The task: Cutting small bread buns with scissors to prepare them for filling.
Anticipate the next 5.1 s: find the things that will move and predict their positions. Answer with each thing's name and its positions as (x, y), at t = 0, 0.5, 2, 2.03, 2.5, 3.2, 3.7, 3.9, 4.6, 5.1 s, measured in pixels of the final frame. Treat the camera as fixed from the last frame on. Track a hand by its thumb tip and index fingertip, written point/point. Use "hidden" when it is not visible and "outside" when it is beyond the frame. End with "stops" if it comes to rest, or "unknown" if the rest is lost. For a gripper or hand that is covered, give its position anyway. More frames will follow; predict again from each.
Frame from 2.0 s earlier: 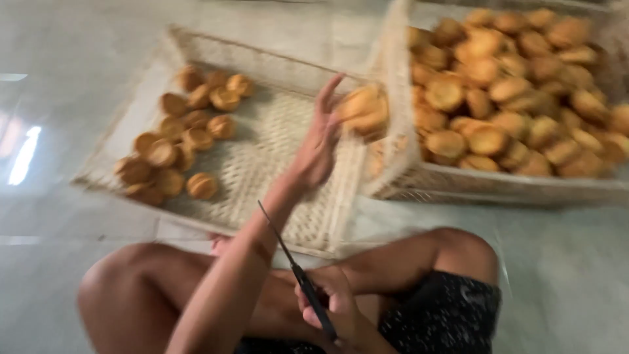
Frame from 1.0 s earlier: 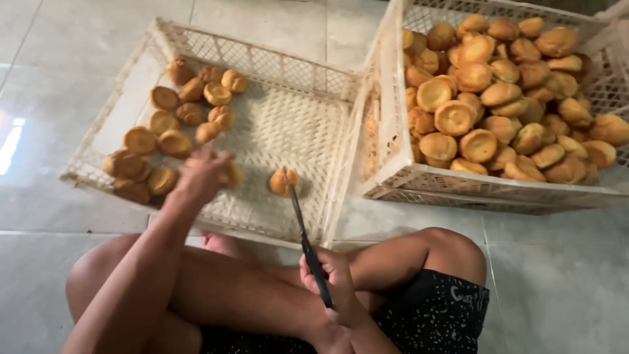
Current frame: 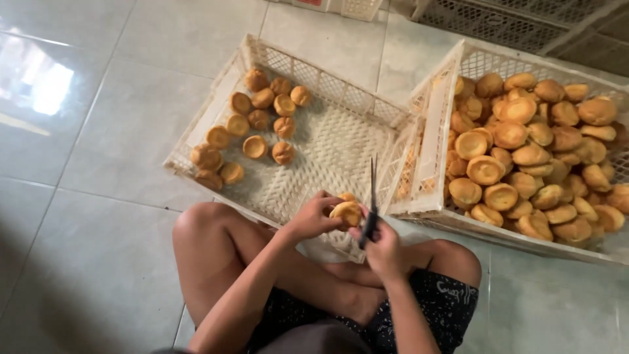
black-handled scissors: (372, 210) (356, 206) (339, 260) (340, 261) (342, 251) (335, 264) (333, 261) (327, 256) (314, 238) (310, 244)
pair of golden bread buns: (345, 212) (326, 207) (297, 193) (296, 192) (311, 202) (295, 193) (284, 190) (288, 194) (295, 198) (288, 199)
left hand: (343, 224)/(344, 209) (329, 197)/(327, 188) (280, 173)/(289, 170) (278, 174)/(287, 170) (299, 179)/(310, 178) (280, 171)/(288, 168) (269, 170)/(278, 167) (274, 173)/(285, 169) (279, 178)/(291, 173) (273, 182)/(283, 169)
right hand: (345, 230)/(359, 228) (336, 210)/(348, 219) (345, 286)/(345, 289) (345, 287)/(346, 292) (345, 276)/(345, 279) (341, 288)/(345, 293) (340, 283)/(349, 291) (335, 280)/(339, 285) (317, 267)/(319, 269) (316, 276)/(327, 276)

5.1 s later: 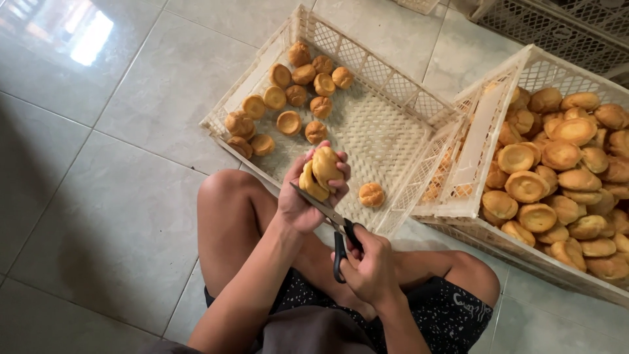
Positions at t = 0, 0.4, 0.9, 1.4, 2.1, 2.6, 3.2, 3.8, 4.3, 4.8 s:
black-handled scissors: (335, 222) (342, 235) (333, 219) (338, 219) (401, 268) (413, 262) (397, 251) (391, 228) (376, 252) (355, 253)
pair of golden bread buns: (320, 173) (313, 174) (321, 174) (326, 175) (406, 163) (606, 144) stops
pair of puffy golden bread buns: (371, 195) (371, 195) (371, 195) (371, 195) (372, 197) (372, 198) (302, 118) (363, 225) (332, 177) (324, 174)
left hand: (309, 152)/(322, 141) (303, 153)/(312, 144) (308, 154)/(322, 148) (316, 153)/(328, 146) (411, 151)/(408, 131) (364, 213)/(378, 201) (313, 137)/(313, 115) (352, 215)/(366, 207) (317, 161)/(326, 156) (308, 157)/(322, 151)
right hand: (337, 255)/(348, 256) (345, 269)/(361, 274) (334, 252)/(338, 251) (344, 247)/(340, 252) (397, 294)/(393, 294) (408, 284)/(402, 284) (390, 277)/(387, 276) (355, 239)/(373, 214) (381, 278)/(372, 277) (361, 281)/(359, 284)

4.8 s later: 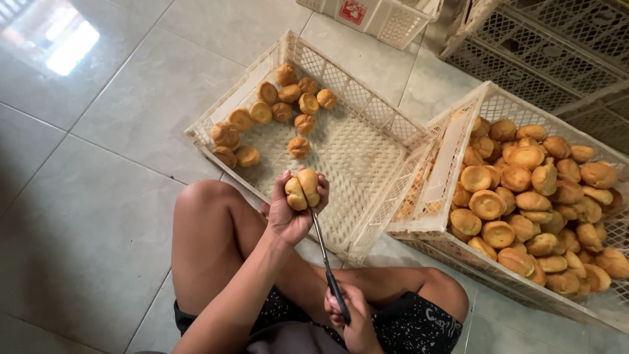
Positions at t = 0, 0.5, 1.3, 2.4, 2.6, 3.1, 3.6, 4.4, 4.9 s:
black-handled scissors: (328, 270) (329, 253) (320, 265) (309, 239) (308, 237) (319, 268) (375, 294) (352, 271) (399, 261)
pair of puffy golden bread buns: (303, 190) (312, 200) (293, 181) (301, 193) (301, 194) (307, 197) (523, 189) stops
pair of golden-brown bread buns: (225, 135) (225, 135) (225, 135) (225, 135) (225, 135) (225, 135) (225, 135) (250, 142) (347, 268)
pair of yellow bread buns: (248, 156) (248, 156) (248, 156) (248, 156) (248, 156) (248, 156) (248, 156) (267, 170) (276, 177)
left hand: (289, 173)/(302, 169) (300, 181)/(311, 181) (274, 159)/(291, 163) (288, 174)/(306, 174) (288, 176)/(304, 174) (298, 177)/(307, 174) (376, 148)/(376, 134) (261, 153)/(257, 141) (335, 260)/(351, 250)
right hand: (334, 298)/(331, 302) (333, 279)/(329, 284) (323, 292)/(324, 300) (311, 265)/(312, 272) (309, 261)/(308, 267) (324, 294)/(322, 299) (372, 320)/(367, 323) (348, 290)/(348, 292) (366, 269)/(373, 274)

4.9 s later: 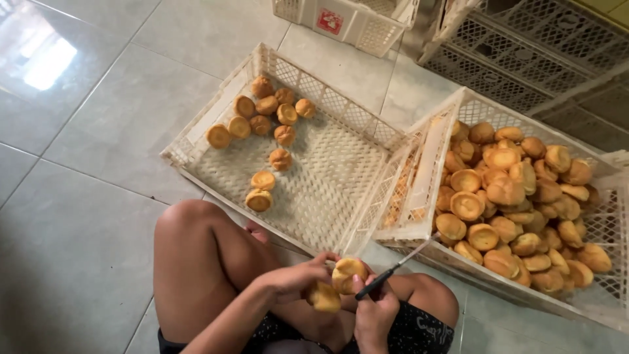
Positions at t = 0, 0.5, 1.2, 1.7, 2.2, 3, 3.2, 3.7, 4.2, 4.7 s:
black-handled scissors: (389, 272) (383, 273) (343, 273) (329, 294) (322, 297) (318, 275) (318, 284) (322, 270) (322, 275) (321, 278)
pair of golden-brown bread buns: (336, 284) (337, 270) (313, 238) (302, 227) (298, 221) (304, 229) (298, 225) (307, 237) (303, 228) (305, 232)
left hand: (324, 276)/(340, 264) (329, 263)/(330, 258) (300, 220)/(308, 212) (288, 211)/(299, 207) (283, 206)/(294, 201) (289, 214)/(300, 211) (282, 209)/(294, 205) (294, 220)/(303, 215) (291, 213)/(299, 209) (292, 216)/(301, 210)
right hand: (357, 282)/(364, 288) (351, 278)/(355, 277) (344, 300)/(335, 299) (333, 320)/(332, 327) (329, 322)/(331, 331) (326, 298)/(319, 300) (323, 309)/(319, 316) (328, 297)/(323, 299) (325, 300)/(323, 308) (320, 304)/(318, 312)

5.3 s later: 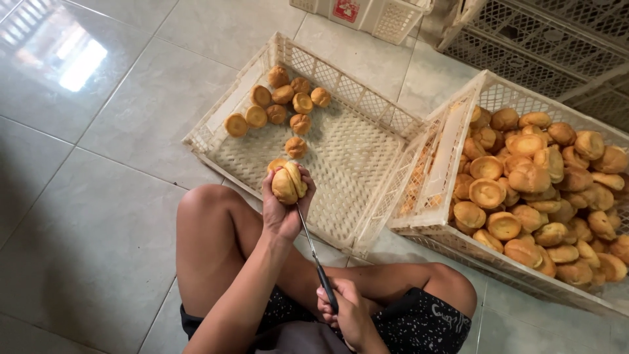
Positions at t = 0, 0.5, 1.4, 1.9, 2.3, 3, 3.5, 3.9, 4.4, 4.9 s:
black-handled scissors: (316, 261) (313, 254) (306, 241) (313, 241) (315, 242) (311, 245) (324, 274) (323, 276) (317, 275) (315, 277)
pair of golden-brown bread buns: (289, 183) (288, 188) (294, 197) (299, 200) (303, 198) (308, 197) (294, 197) (289, 207) stops
left hand: (272, 168)/(291, 162) (275, 175)/(294, 168) (270, 179)/(288, 172) (285, 181)/(300, 189) (287, 181)/(299, 181) (293, 206)/(304, 180) (276, 188)/(298, 196) (283, 199)/(296, 206) (276, 205)/(292, 209) (279, 209)/(289, 211)
right hand: (322, 289)/(323, 299) (315, 276)/(316, 282) (304, 272)/(312, 278) (312, 270)/(310, 266) (313, 271)/(313, 273) (312, 273)/(310, 278) (335, 297)/(336, 308) (337, 301)/(333, 309) (331, 302)/(329, 308) (326, 300)/(331, 316)

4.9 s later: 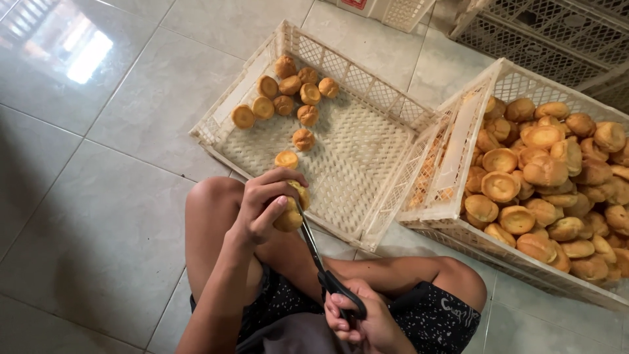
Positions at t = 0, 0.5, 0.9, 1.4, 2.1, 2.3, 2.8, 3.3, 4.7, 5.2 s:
black-handled scissors: (322, 272) (343, 267) (385, 252) (431, 269) (454, 311) (513, 319) (503, 319) (388, 271) (318, 226) (357, 226)
pair of golden-brown bread buns: (291, 206) (290, 192) (345, 233) (391, 247) (446, 253) (421, 243) stops
pair of yellow bread buns: (286, 161) (286, 161) (286, 161) (286, 161) (286, 161) (280, 161) (292, 171) (365, 218) (315, 209) (293, 204)
left hand: (286, 205)/(296, 207) (295, 196)/(293, 190) (342, 239)/(350, 226) (401, 224)/(406, 234) (358, 186)/(354, 170) (295, 186)/(280, 143) (293, 183)/(300, 161) (354, 215)/(358, 185) (314, 194)/(330, 191) (288, 186)/(304, 182)
right hand: (334, 296)/(339, 312) (356, 292)/(352, 307) (353, 270)/(364, 268) (401, 280)/(407, 282) (440, 314)/(434, 312) (472, 313)/(473, 313) (468, 311)/(466, 314) (364, 265)/(386, 246) (314, 234)/(332, 211) (349, 250)/(340, 249)

